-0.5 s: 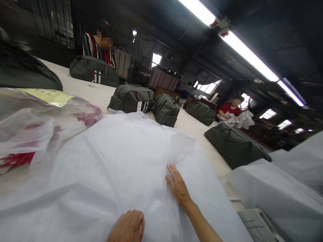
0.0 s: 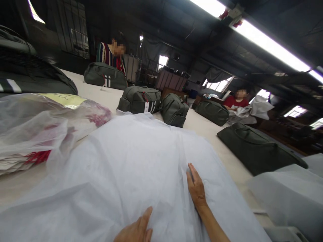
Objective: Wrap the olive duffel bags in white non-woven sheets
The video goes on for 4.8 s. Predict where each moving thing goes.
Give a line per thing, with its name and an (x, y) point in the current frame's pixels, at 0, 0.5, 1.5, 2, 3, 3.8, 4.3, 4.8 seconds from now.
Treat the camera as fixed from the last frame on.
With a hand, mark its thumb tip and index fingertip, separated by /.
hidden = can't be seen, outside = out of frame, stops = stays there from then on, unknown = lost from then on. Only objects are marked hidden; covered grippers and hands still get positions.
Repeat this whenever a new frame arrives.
white non-woven sheet: (141, 185) (149, 182) (153, 177) (156, 176) (156, 173) (156, 173) stops
right hand: (187, 172)/(187, 164) (178, 174)/(180, 164) (177, 164)/(178, 159) (184, 162)/(191, 152) (174, 164)/(177, 153) (174, 166)/(178, 159) (180, 177)/(179, 164) (181, 179)/(180, 167)

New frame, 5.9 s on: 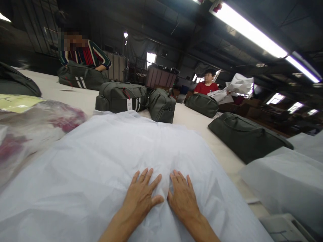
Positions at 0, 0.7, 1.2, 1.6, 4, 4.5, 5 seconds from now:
white non-woven sheet: (139, 182) (137, 183) (140, 184) (142, 182) (153, 182) (133, 193) (133, 183)
strip of clear tape: hidden hidden hidden hidden outside (253, 205) (170, 153)
right hand: (170, 188)/(170, 175) (160, 175)/(163, 164) (165, 165)/(165, 159) (166, 165)/(168, 155) outside (249, 210)/(240, 189) (169, 152)/(170, 151)

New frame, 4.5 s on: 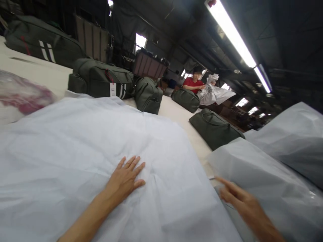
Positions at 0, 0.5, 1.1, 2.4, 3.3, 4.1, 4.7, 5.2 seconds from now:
white non-woven sheet: (114, 178) (117, 171) (116, 172) (118, 173) (115, 173) (124, 167) (123, 168) (121, 168)
strip of clear tape: (212, 178) (152, 141) (158, 141) (153, 144) hidden hidden hidden hidden
strip of clear tape: hidden hidden hidden hidden hidden (258, 224) outside outside
right hand: (209, 181)/(205, 168) (152, 141)/(153, 140) (158, 141)/(158, 141) (153, 143)/(154, 139) (161, 142)/(168, 137) (263, 229)/(263, 235) outside outside

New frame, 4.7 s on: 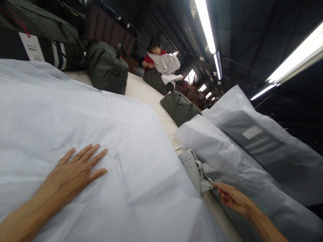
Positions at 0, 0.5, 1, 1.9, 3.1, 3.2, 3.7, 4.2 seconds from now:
white non-woven sheet: (83, 161) (80, 162) (72, 172) (76, 169) (71, 178) stops
strip of clear tape: (210, 182) (211, 186) (178, 155) (113, 130) hidden hidden hidden hidden
left hand: (98, 165)/(106, 151) (99, 166)/(106, 151) (103, 168)/(106, 152) (108, 171)/(106, 152) (97, 150)/(105, 139) (102, 150)/(111, 147) (112, 143)/(101, 147) unknown
right hand: (212, 184)/(215, 186) (214, 189)/(216, 191) (181, 155)/(182, 160) (113, 131)/(123, 130) (141, 148)/(137, 138) (153, 160)/(145, 146) unknown

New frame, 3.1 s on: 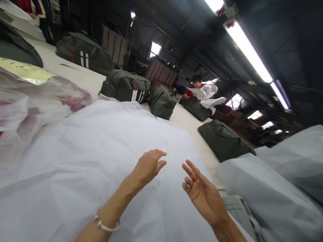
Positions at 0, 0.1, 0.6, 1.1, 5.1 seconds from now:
white non-woven sheet: (126, 175) (126, 175) (126, 175) (126, 175) (118, 217)
left hand: (164, 161)/(167, 155) (171, 163)/(173, 162) (193, 161)/(189, 162) unknown
right hand: (195, 170)/(189, 161) (209, 182)/(198, 169) outside/(251, 227) unknown

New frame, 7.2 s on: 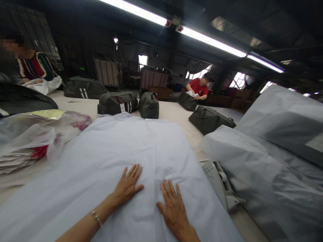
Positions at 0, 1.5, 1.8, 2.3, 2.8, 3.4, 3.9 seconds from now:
white non-woven sheet: (131, 182) outside outside outside outside outside outside
right hand: (160, 203)/(160, 184) outside outside outside outside outside outside

